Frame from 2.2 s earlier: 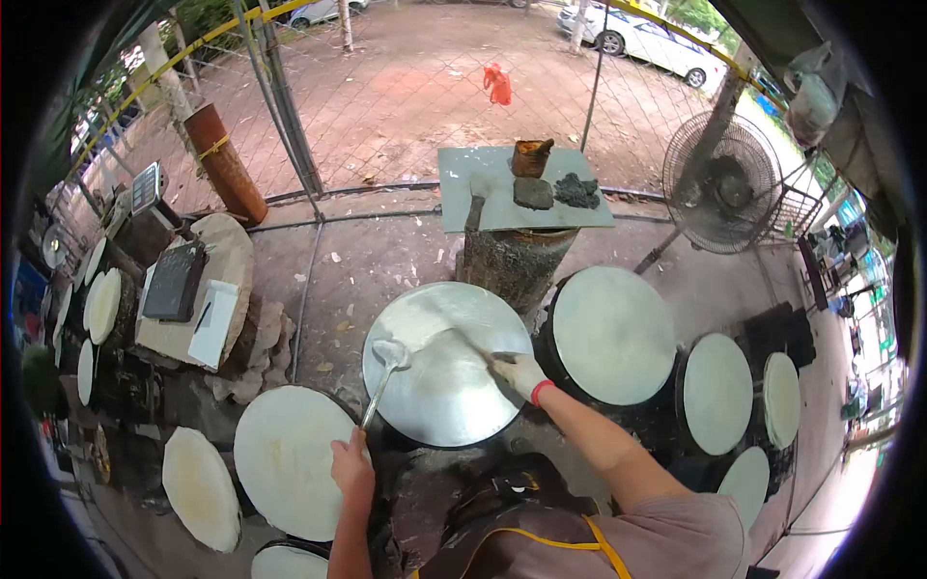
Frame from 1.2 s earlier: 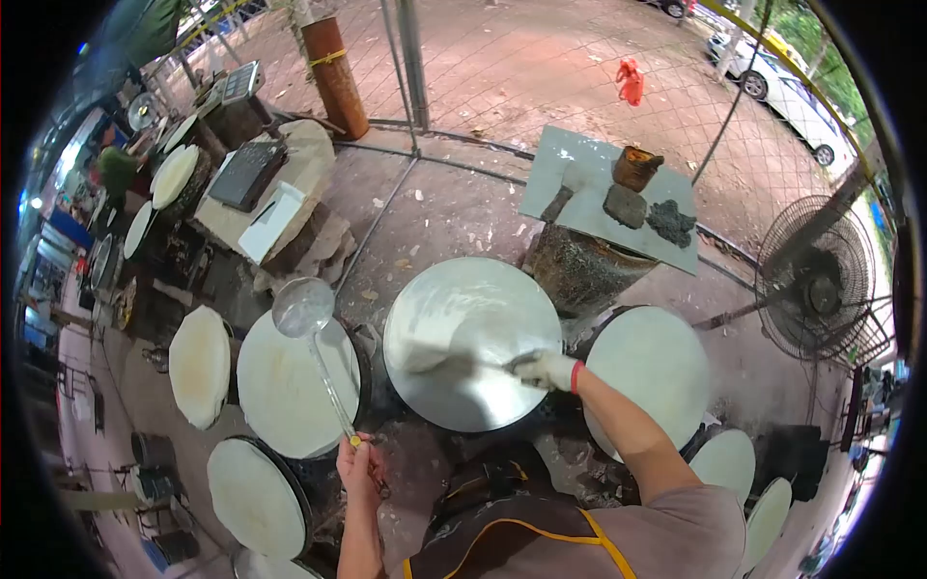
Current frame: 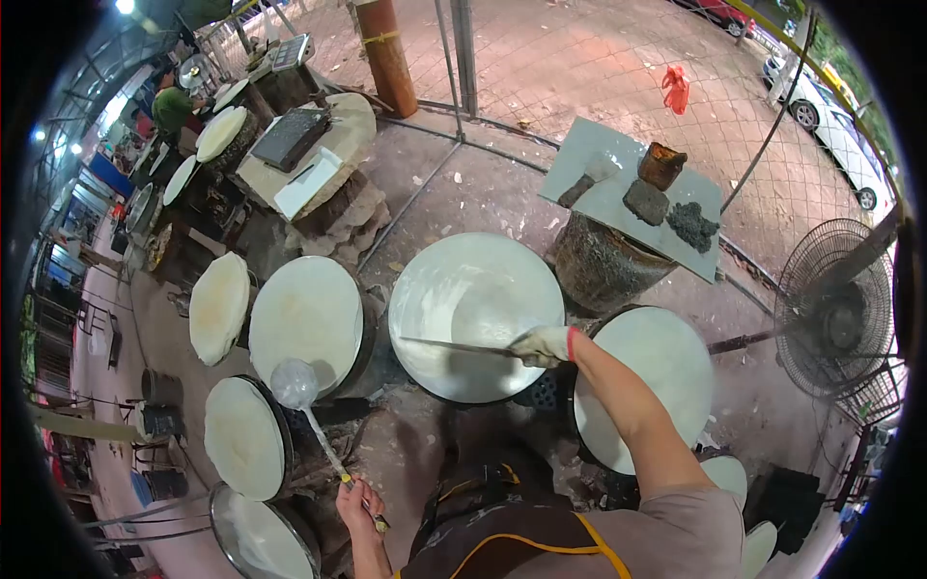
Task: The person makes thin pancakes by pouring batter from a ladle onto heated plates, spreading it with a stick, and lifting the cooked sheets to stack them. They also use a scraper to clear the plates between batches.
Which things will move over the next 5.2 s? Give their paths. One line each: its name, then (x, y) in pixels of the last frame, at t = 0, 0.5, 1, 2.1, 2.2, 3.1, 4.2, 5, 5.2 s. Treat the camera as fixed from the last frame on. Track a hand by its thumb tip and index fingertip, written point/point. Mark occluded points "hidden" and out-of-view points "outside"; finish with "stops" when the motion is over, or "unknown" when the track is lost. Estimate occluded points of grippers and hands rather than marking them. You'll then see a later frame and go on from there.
metal ladle with yellow-trimmed handle: (322, 439) (300, 438) (259, 450) (324, 488) (341, 491) (376, 480) (383, 454) (412, 447) (417, 420)
long wooden-handled spreader blade: (500, 352) (506, 385) (402, 417) (474, 423) (473, 436) (550, 386) (507, 378) (530, 354) (534, 406)
left hand: (356, 481)/(356, 478) (321, 487)/(323, 475) (272, 502)/(274, 492) (338, 536)/(344, 529) (357, 541)/(363, 534) (381, 528)/(385, 521) (372, 501)/(378, 492) (410, 481)/(412, 487) (431, 451)/(425, 454)
right hand: (514, 351)/(518, 359) (516, 406)/(508, 401) (393, 424)/(401, 419) (466, 444)/(469, 440) (478, 455)/(481, 447) (552, 406)/(557, 403) (510, 389)/(514, 382) (526, 362)/(523, 352) (541, 415)/(536, 406)

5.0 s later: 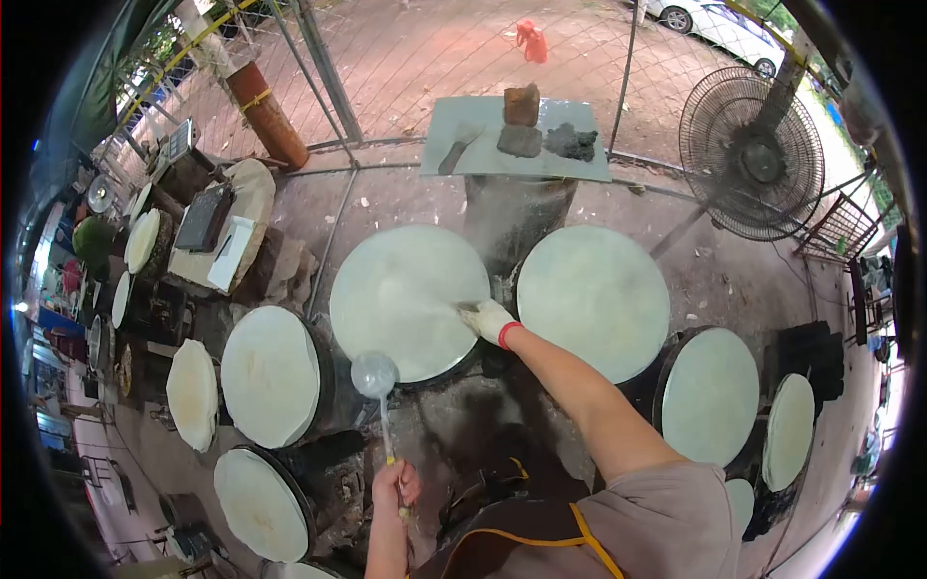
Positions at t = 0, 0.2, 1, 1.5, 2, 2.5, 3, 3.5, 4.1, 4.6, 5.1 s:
metal ladle with yellow-trimmed handle: (385, 427) (381, 400) (346, 452) outside outside (247, 577) (220, 541) (228, 555) outside outside outside
long wooden-handled spreader blade: (463, 308) (487, 352) (426, 403) (274, 463) (230, 465) (231, 387) (301, 314) (304, 339) (118, 390) (128, 427) (193, 438)
thin round pancake with browned spots: (261, 504) (261, 504) (261, 504) (261, 504) (261, 507) (230, 432) (277, 377) (281, 374) (185, 407) (163, 412) (192, 394)
thin round pale pancake: (269, 375) (269, 375) (269, 375) (269, 375) (269, 375) (269, 375) hidden hidden (168, 431) (150, 427) hidden
left hand: (398, 461)/(402, 466) (405, 425)/(402, 431) (360, 477)/(362, 490) outside outside outside (233, 554)/(233, 559) (239, 566)/(242, 574) outside outside outside
right hand: (462, 316)/(458, 311) (495, 357)/(490, 352) (439, 416)/(435, 399) (282, 479)/(289, 468) (240, 479)/(246, 468) (225, 403)/(235, 398) (292, 323)/(303, 319) (296, 350)/(308, 344) (137, 408)/(141, 394) (128, 411)/(128, 408) (193, 434)/(193, 428)

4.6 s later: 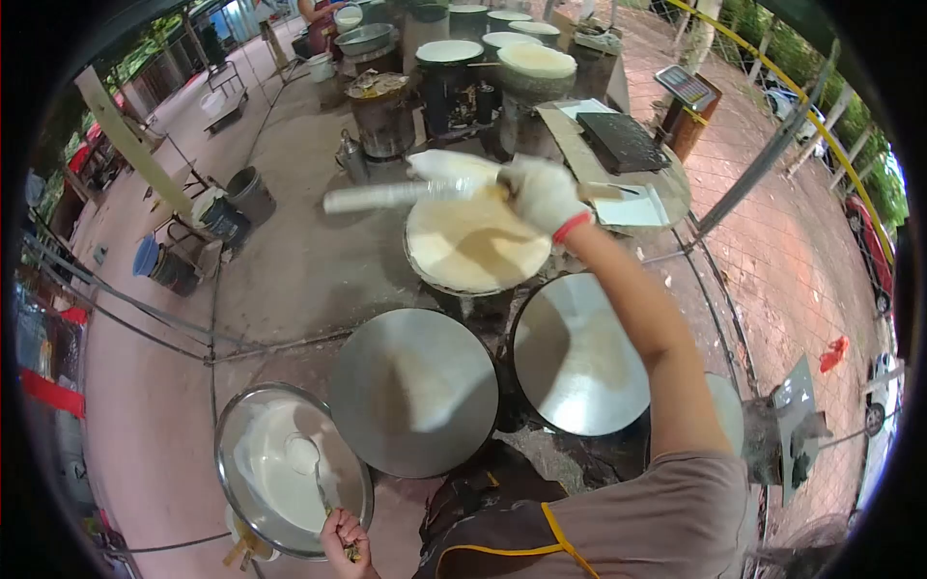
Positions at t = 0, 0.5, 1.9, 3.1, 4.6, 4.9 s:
metal ladle with yellow-trimmed handle: (320, 492) (325, 501) outside outside outside outside
long wooden-handled spreader blade: (471, 188) (459, 274) outside outside outside outside
left hand: (331, 511)/(334, 515) (344, 520)/(348, 525) outside outside outside outside
right hand: (511, 191)/(512, 186) (469, 275)/(472, 268) (441, 457)/(435, 451) (477, 432)/(481, 425) (483, 454)/(479, 453) (487, 526)/(491, 523)

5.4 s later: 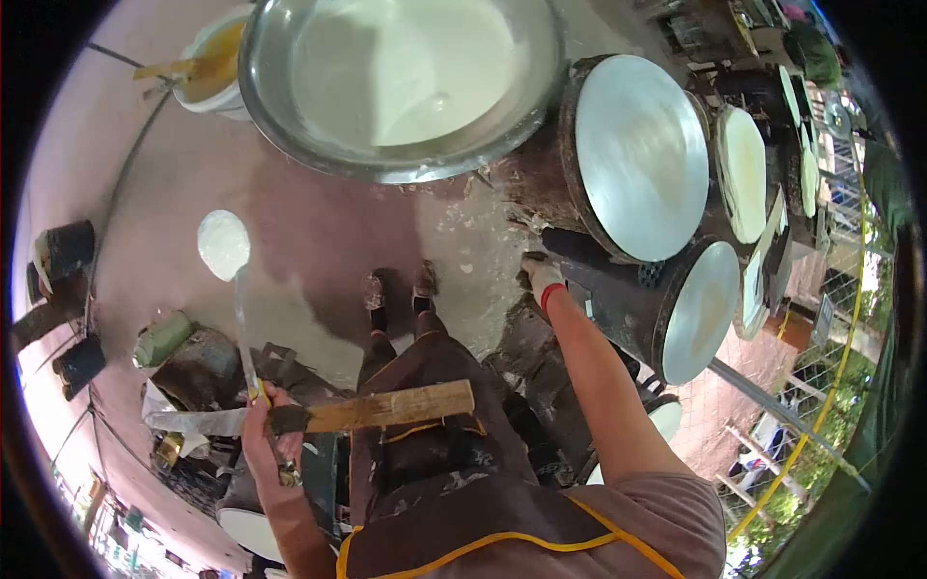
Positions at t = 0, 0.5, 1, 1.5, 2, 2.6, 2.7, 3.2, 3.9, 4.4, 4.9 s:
metal ladle with yellow-trimmed handle: (243, 340) (269, 311) (275, 299) (310, 272) (342, 101) (371, 63) (375, 12) hidden (781, 227) (765, 404) (743, 373)
long wooden-handled spreader blade: (311, 417) (333, 390) (335, 387) (349, 361) (495, 97) (429, 84) (436, 47) hidden (741, 290) (710, 386) (686, 407)
left hand: (252, 395)/(266, 388) (274, 366)/(286, 362) (281, 364)/(296, 356) (336, 338)/(342, 342) (335, 146)/(332, 157) (366, 94)/(355, 95) (365, 46)/(348, 47) unknown
right hand: (524, 255)/(525, 260) (540, 217)/(541, 220) (537, 218)/(536, 223) (431, 305)/(409, 278) (515, 133)/(515, 121) (432, 80)/(422, 92) (442, 49)/(426, 61) unknown

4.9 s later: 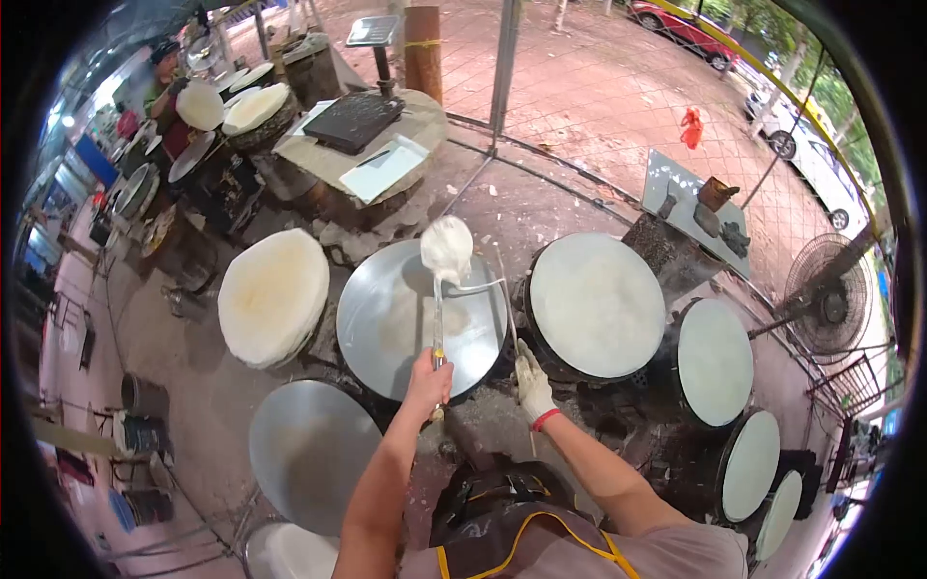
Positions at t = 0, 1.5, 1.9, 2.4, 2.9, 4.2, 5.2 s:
metal ladle with yellow-trimmed handle: (439, 318) (344, 316) (332, 345) (347, 374) (332, 398) (422, 425) (319, 555)
long wooden-handled spreader blade: (514, 340) (437, 313) (442, 308) (424, 307) (432, 327) (481, 305) (417, 429)
left hand: (451, 364)/(445, 363) (327, 371)/(327, 340) (316, 410)/(312, 379) (348, 450)/(336, 420) (374, 443)/(370, 438) (458, 489)/(440, 477) outside
right hand: (519, 358)/(520, 347) (446, 329)/(448, 324) (455, 326)/(454, 319) (438, 313)/(436, 307) (452, 322)/(448, 327) (494, 307)/(489, 310) (411, 441)/(417, 437)

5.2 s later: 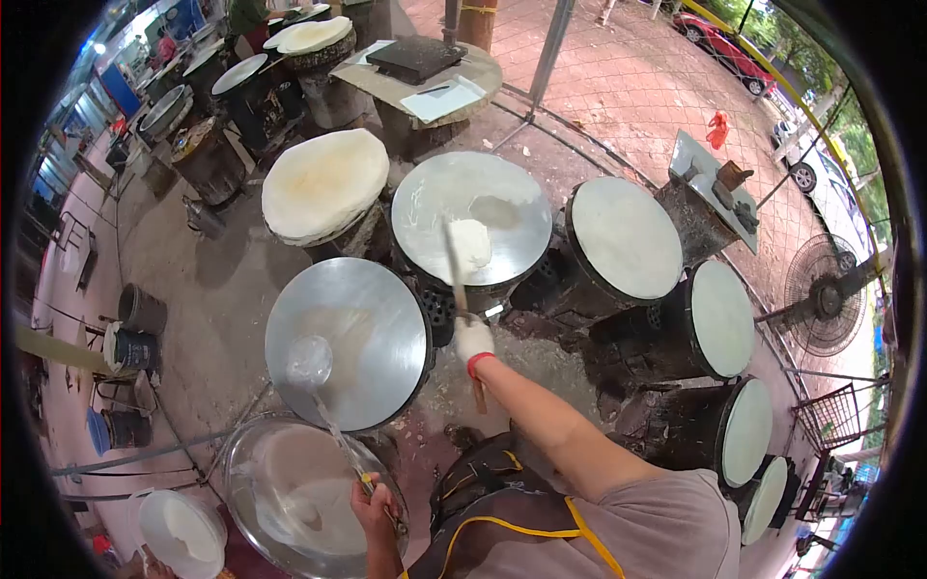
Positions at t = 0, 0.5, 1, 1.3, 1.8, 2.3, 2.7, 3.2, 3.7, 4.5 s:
metal ladle with yellow-trimmed handle: (336, 431) (361, 423) (473, 368) (520, 330) (504, 327) (522, 331) (521, 316) (487, 266) (506, 248) (388, 362)
long wooden-handled spreader blade: (462, 307) (495, 311) (540, 296) (541, 280) (549, 232) (558, 246) (535, 223) (568, 250) (568, 238) (487, 287)
left hand: (381, 486)/(375, 475) (404, 478)/(394, 464) (511, 421)/(501, 407) (557, 390)/(543, 378) (534, 383)/(526, 372) (526, 372)/(532, 370) (536, 350)/(535, 360) (517, 294)/(508, 299) (531, 294)/(533, 306) (449, 404)/(447, 403)
right hand: (456, 316)/(458, 318) (489, 315)/(490, 321) (553, 308)/(552, 308) (560, 294)/(558, 292) (553, 239)/(549, 236) (560, 247)/(554, 243) (550, 229)/(545, 231) (578, 259)/(569, 259) (574, 246)/(566, 243) (502, 297)/(491, 288)

